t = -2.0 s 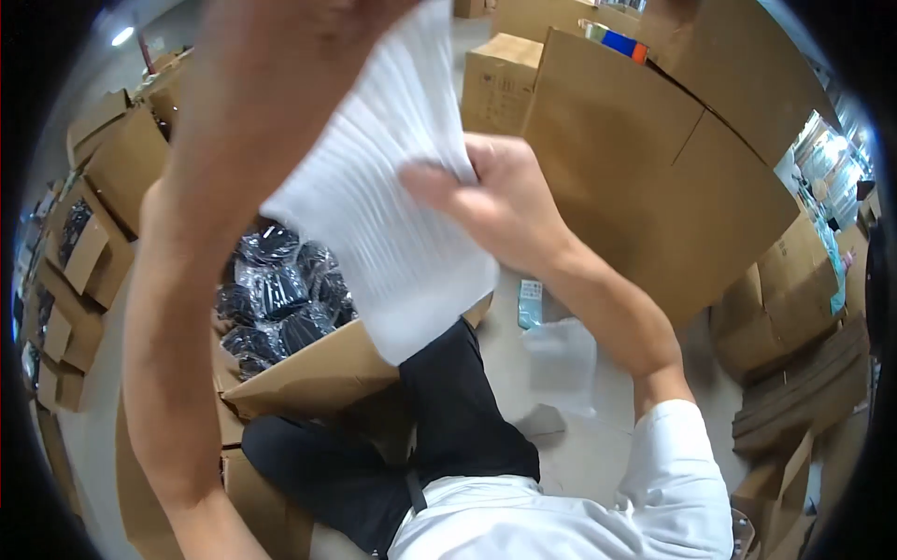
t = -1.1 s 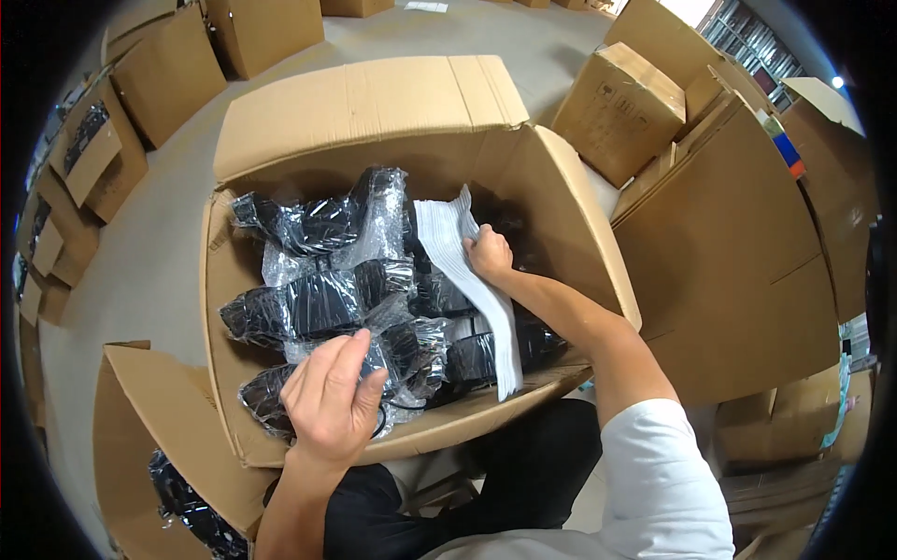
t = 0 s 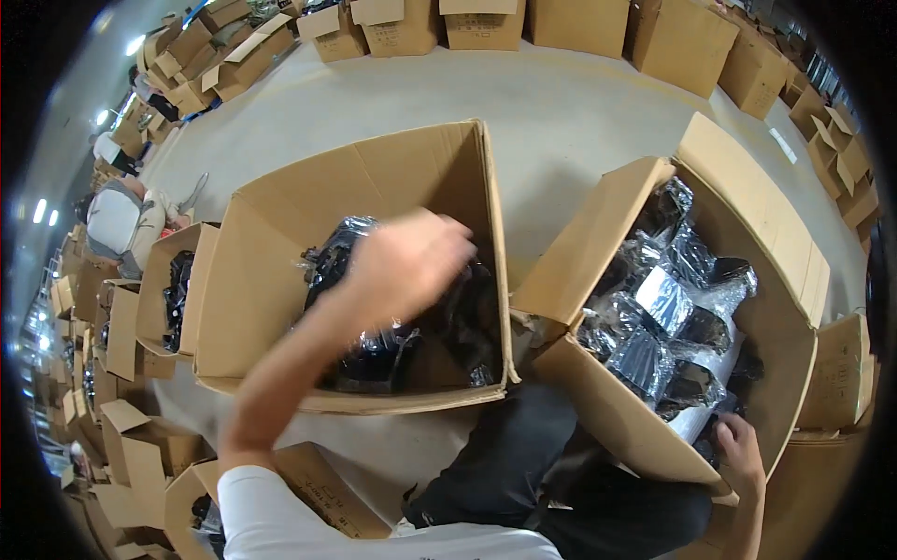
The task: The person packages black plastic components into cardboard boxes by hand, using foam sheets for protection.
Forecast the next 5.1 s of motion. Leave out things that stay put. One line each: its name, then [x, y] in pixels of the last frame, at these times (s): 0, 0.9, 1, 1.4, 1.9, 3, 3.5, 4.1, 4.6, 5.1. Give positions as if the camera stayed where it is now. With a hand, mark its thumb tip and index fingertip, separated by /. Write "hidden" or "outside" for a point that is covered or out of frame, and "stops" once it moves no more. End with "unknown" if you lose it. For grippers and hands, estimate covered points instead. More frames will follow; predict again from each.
white foam sheet: [708, 385] [695, 388] [691, 392] [680, 391] [686, 395] [705, 400] stops
wrapped black plastic component: hidden [324, 286] [323, 270] [297, 234] [249, 160] [845, 272] [828, 335] [765, 334] [727, 341] [727, 345]
left hand: [463, 254]/[462, 239] [296, 252]/[295, 242] [296, 246]/[294, 236] unknown
right hand: [720, 429]/[718, 426] [699, 403]/[703, 406] [691, 382]/[698, 389] [686, 345]/[693, 349] [705, 361]/[709, 365] unknown

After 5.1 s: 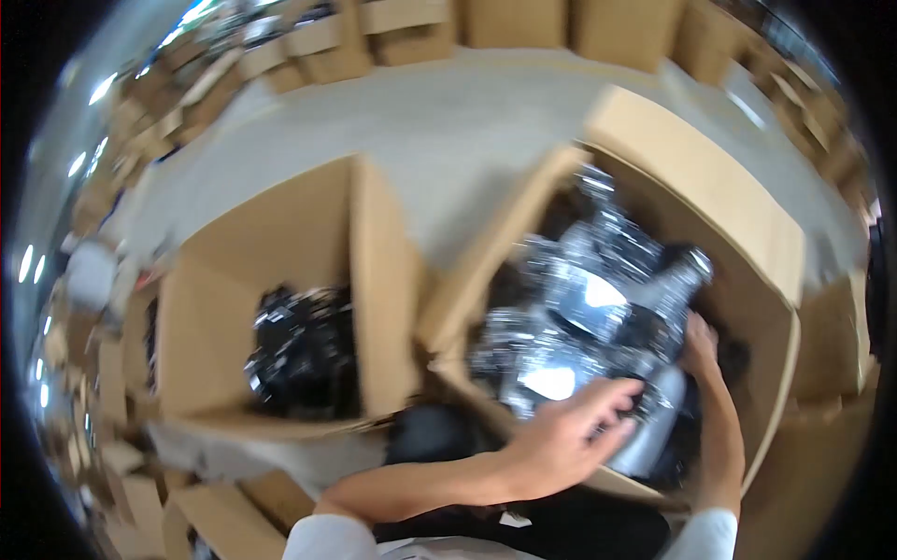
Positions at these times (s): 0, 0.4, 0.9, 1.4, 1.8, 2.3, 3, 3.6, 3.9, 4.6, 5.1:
wrapped black plastic component: hidden [283, 357] [320, 342] [230, 282] [314, 345] [515, 530] [811, 374] [756, 342] [707, 367] [690, 396] [677, 385]
left hand: [625, 427]/[633, 382] [305, 296]/[306, 290] [345, 373]/[340, 370] [194, 283]/[196, 261] [189, 375]/[193, 366] outside [481, 417]/[502, 386] [484, 403]/[500, 367] [479, 405]/[497, 370] [527, 422]/[540, 395] [307, 301]/[309, 290]
right hand: [675, 350]/[683, 309] [697, 418]/[710, 383] [691, 459]/[701, 435] [666, 444]/[674, 417] [539, 482]/[526, 427] [519, 493]/[497, 483] [781, 399]/[834, 331] [747, 383]/[771, 313] [705, 407]/[719, 343] [675, 411]/[692, 365] [681, 410]/[687, 366]

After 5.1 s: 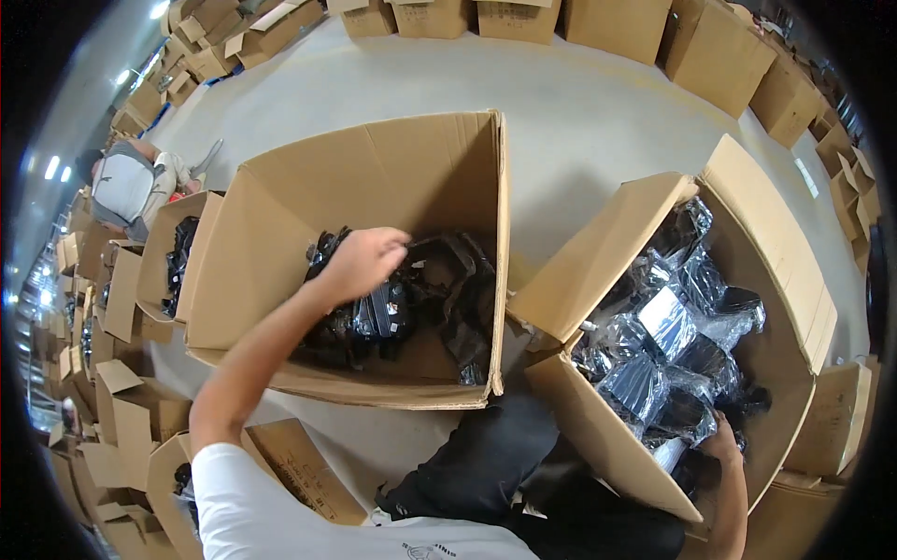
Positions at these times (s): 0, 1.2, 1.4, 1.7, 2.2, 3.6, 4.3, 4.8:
wrapped black plastic component: [343, 294] [414, 191] [742, 343] hidden [799, 493] [689, 460] [662, 461] [689, 463]
left hand: [402, 250]/[404, 238] [384, 139]/[400, 125] [680, 125]/[685, 138] unknown
right hand: [694, 441]/[709, 402] [681, 435]/[701, 398] [646, 487]/[770, 266] unknown

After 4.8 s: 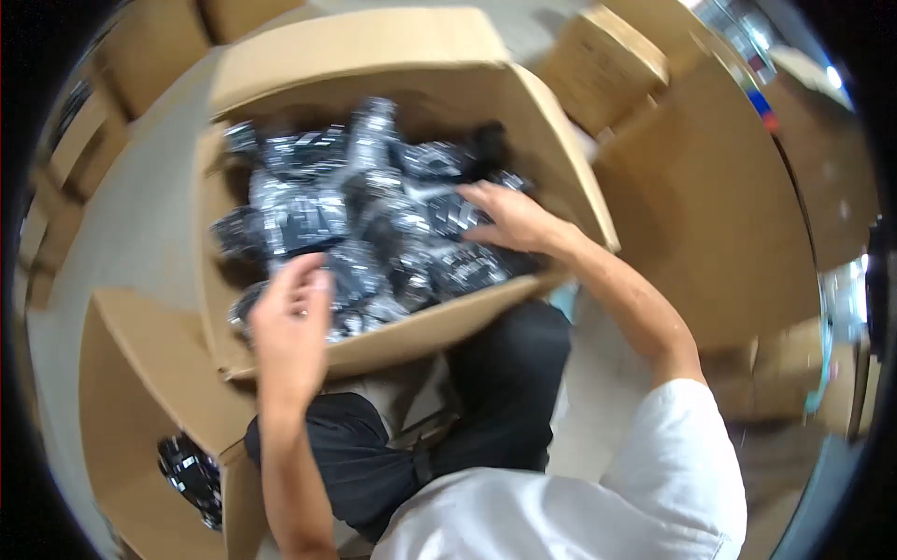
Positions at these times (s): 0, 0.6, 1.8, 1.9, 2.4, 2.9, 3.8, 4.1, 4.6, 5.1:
white foam sheet: hidden [522, 413] [550, 226] [498, 97] [460, 149] [460, 187] [423, 196] stops
wrapped black plastic component: hidden hidden hidden hidden hidden hidden [181, 506] [201, 466] [192, 471] [121, 442]
left hand: [322, 277]/[320, 259] [315, 281]/[314, 275] [461, 140]/[469, 147] [388, 150]/[402, 160] [241, 253]/[259, 244] [261, 238]/[281, 229] [135, 418]/[142, 415] [205, 479]/[201, 486] [202, 498]/[199, 494] [119, 482]/[124, 477]
right hand: [471, 237]/[462, 193] [544, 399]/[560, 391] unknown

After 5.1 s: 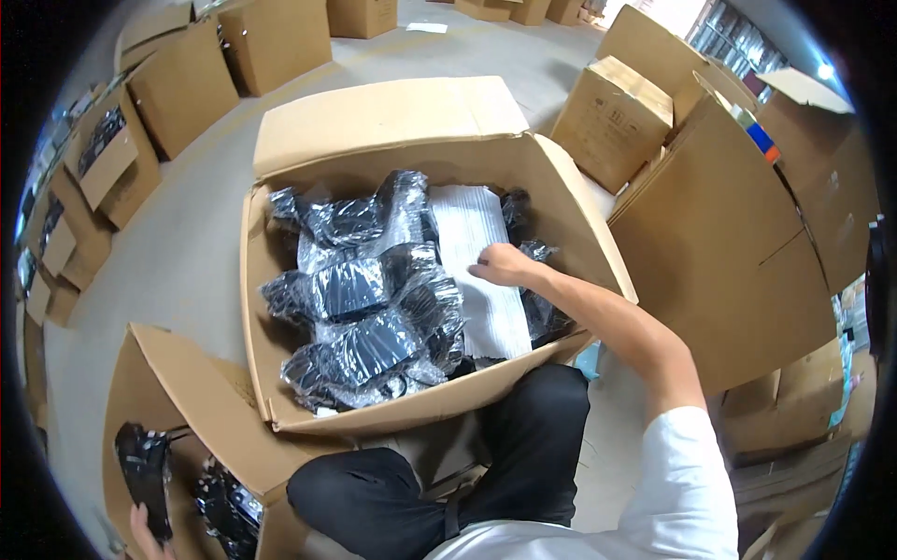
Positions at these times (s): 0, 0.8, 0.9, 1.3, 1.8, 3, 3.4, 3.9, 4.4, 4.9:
wrapped black plastic component: [146, 469] [68, 447] [61, 449] [113, 380] [206, 286] [627, 133] [538, 149] [471, 194] [459, 213] [470, 209]
right hand: [470, 272]/[483, 267] [498, 236]/[498, 239] [472, 242]/[474, 240] [441, 209]/[439, 197] [319, 407]/[324, 277] [543, 193]/[571, 95] [530, 217]/[533, 86] [482, 225]/[460, 172] [462, 243]/[438, 193] [471, 239]/[448, 195]

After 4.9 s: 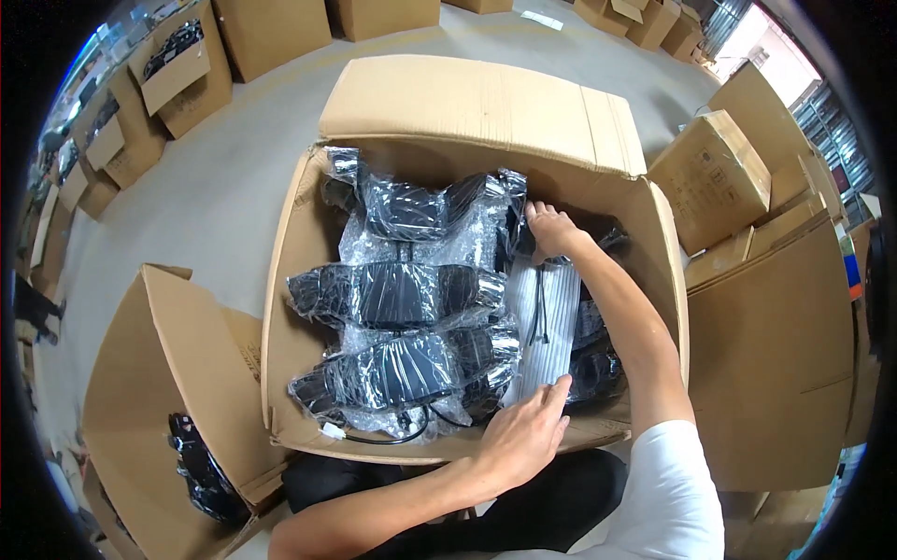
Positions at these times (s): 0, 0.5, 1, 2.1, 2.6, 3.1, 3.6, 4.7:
wrapped black plastic component: hidden [180, 463] [180, 463] [81, 404] [361, 559] outside [648, 287] [563, 298]
left hand: [564, 420]/[561, 377] [552, 434]/[566, 402] [224, 410]/[218, 409] unknown
right hand: [542, 265]/[532, 208] [552, 245]/[534, 211] [582, 352]/[572, 314] [449, 439]/[433, 402] [434, 500]/[304, 465] outside/[367, 543] [627, 423]/[761, 175] [548, 333]/[545, 264]

